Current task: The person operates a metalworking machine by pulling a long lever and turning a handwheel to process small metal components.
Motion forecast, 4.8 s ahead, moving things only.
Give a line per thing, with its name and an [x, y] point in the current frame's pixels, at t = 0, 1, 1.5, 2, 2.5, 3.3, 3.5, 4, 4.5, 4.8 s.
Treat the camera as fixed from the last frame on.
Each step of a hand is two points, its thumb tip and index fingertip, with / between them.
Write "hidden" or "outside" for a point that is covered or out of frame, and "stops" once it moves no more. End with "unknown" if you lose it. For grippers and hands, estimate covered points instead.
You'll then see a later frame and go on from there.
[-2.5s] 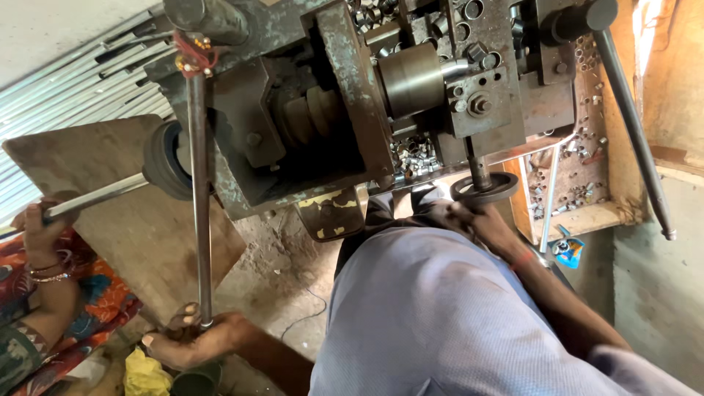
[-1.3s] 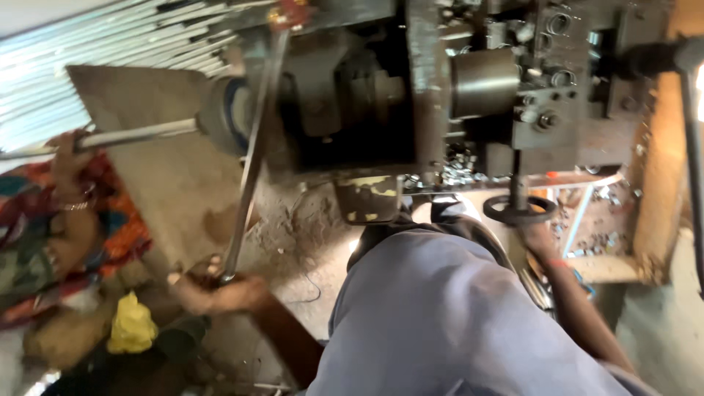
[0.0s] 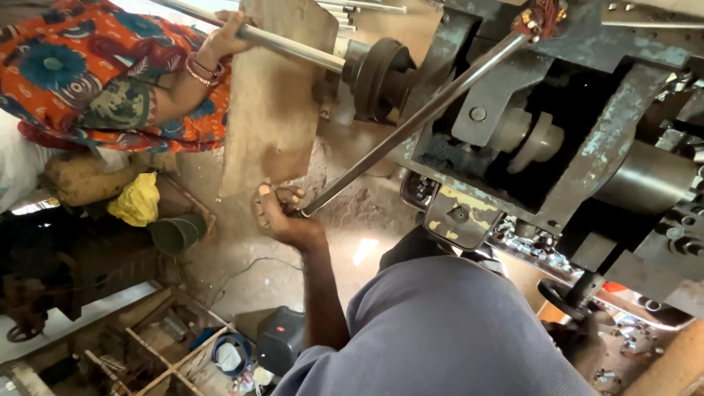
long steel lever: [416, 123] [387, 123] [377, 122] [376, 122] [376, 122] [365, 124] [363, 123] [381, 121] [373, 118] [370, 119]
black handwheel: [568, 301] [557, 316] [545, 312] [556, 315] [554, 314] [552, 315] [547, 315] [548, 313] [554, 313] [554, 313]
left hand: [263, 192]/[274, 188] [295, 183]/[271, 174] [290, 184]/[259, 178] [288, 186]/[263, 181] [291, 183]/[264, 179] [285, 186]/[258, 187] [286, 188]/[253, 189] [304, 196]/[271, 195] [293, 185]/[262, 183] [288, 186]/[256, 184]
right hand: [617, 287]/[603, 280] [535, 311]/[525, 308] [516, 318]/[510, 317] [540, 322]/[542, 313] [593, 337]/[555, 323] [616, 343]/[563, 348] [520, 305]/[515, 303] [521, 313]/[512, 306] [547, 328]/[534, 314] [528, 309]/[517, 308]

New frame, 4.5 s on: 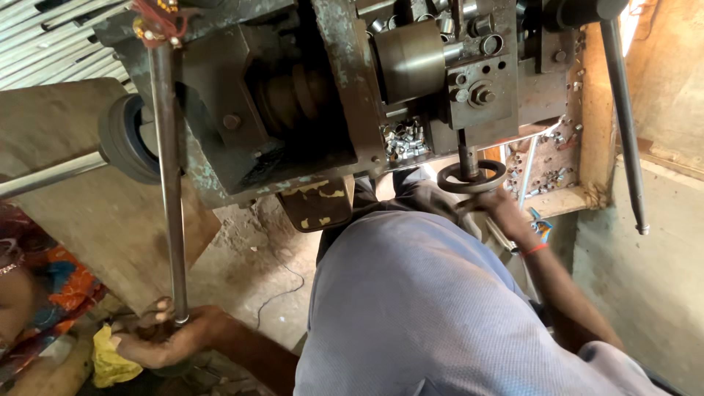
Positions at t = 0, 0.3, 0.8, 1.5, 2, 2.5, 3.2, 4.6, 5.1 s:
left hand: [158, 307]/[123, 339] [154, 312]/[119, 344] [160, 309]/[127, 343] [162, 308]/[126, 339] [179, 309]/[139, 346] [161, 312]/[127, 341] [160, 308]/[128, 340] [164, 310]/[126, 347] [159, 308]/[123, 344]
right hand: [475, 192]/[460, 189] [451, 192]/[445, 196] [526, 158]/[490, 177] [452, 187]/[447, 183] [468, 184]/[462, 177] [479, 185]/[474, 180] [533, 159]/[492, 179] [451, 191]/[449, 187] [451, 189]/[449, 200]

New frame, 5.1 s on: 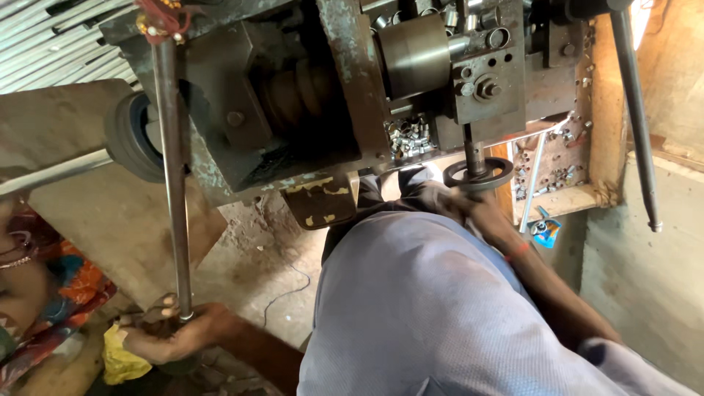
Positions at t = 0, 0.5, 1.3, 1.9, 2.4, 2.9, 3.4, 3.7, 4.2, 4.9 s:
left hand: [166, 303]/[130, 337] [166, 305]/[134, 336] [167, 304]/[133, 335] [170, 304]/[136, 339] [165, 304]/[131, 337] [166, 303]/[133, 334] [164, 308]/[132, 332] [167, 302]/[133, 336] [181, 306]/[143, 342] [165, 307]/[131, 337]
right hand: [456, 185]/[455, 197] [535, 156]/[496, 176] [489, 177]/[481, 176] [459, 190]/[457, 181] [462, 188]/[454, 193] [536, 155]/[495, 175] [490, 175]/[479, 191] [483, 176]/[475, 170] [474, 179]/[470, 174] [479, 179]/[470, 198]

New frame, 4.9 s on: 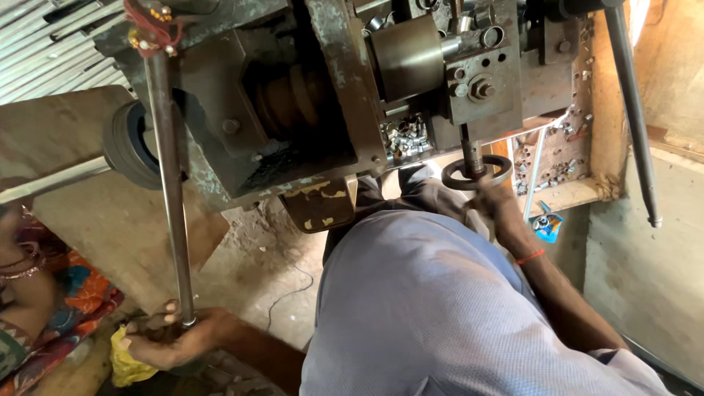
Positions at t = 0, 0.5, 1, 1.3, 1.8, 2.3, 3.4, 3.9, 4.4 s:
right hand: [479, 176]/[471, 195] [533, 153]/[502, 183] [455, 183]/[454, 184] [492, 180]/[484, 186] [466, 183]/[461, 174] [450, 188]/[452, 194] [466, 181]/[466, 185] [456, 204]/[450, 201] [457, 193]/[451, 190]

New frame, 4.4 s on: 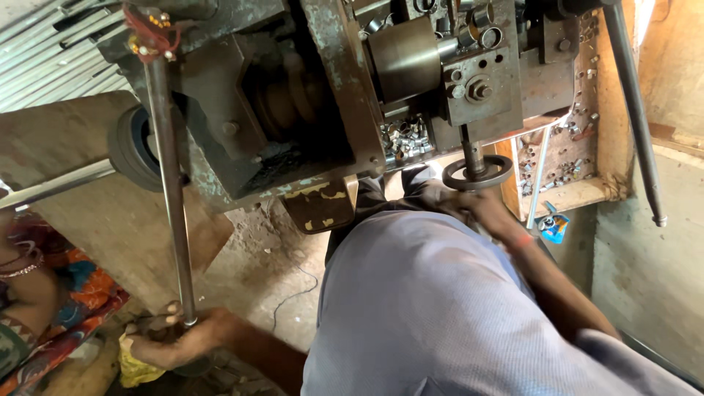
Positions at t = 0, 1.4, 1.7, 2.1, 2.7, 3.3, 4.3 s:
long steel lever: [173, 192] [178, 191] [174, 192] [183, 194] [175, 195] [174, 193] [157, 197]
left hand: [168, 308]/[134, 341] [174, 308]/[141, 339] [171, 309]/[139, 341] [177, 311]/[143, 346] [165, 311]/[135, 340] [167, 312]/[140, 338] [184, 309]/[145, 346]
right hand: [460, 193]/[454, 190] [453, 186]/[455, 186] [492, 182]/[481, 185] [469, 179]/[465, 177] [455, 184]/[449, 192] [532, 154]/[512, 187] [467, 194]/[462, 199]

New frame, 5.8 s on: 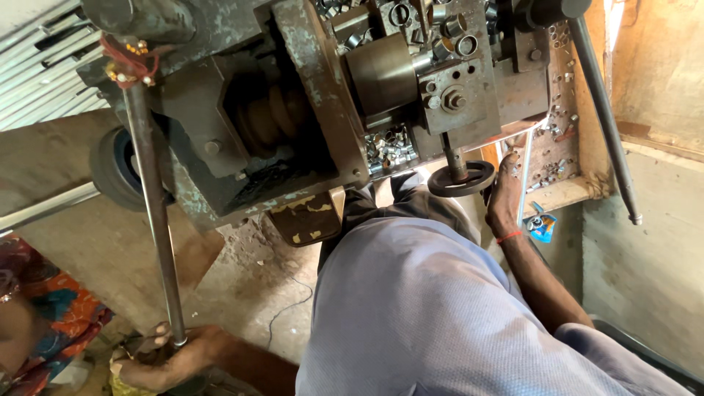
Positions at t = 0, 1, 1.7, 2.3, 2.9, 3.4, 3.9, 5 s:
left hand: [158, 328]/[121, 364] [160, 356]/[120, 390] [114, 371]/[137, 353] [120, 371]/[121, 348] [149, 358]/[118, 363] [178, 335]/[144, 367] [122, 371]/[135, 347] [117, 370]/[133, 348]
right hand: [514, 156]/[493, 185] [446, 193]/[448, 195] [439, 189]/[438, 186] [511, 156]/[493, 186] [437, 194]/[439, 190] [459, 181]/[454, 177] [472, 181]/[460, 170] [498, 164]/[485, 186]

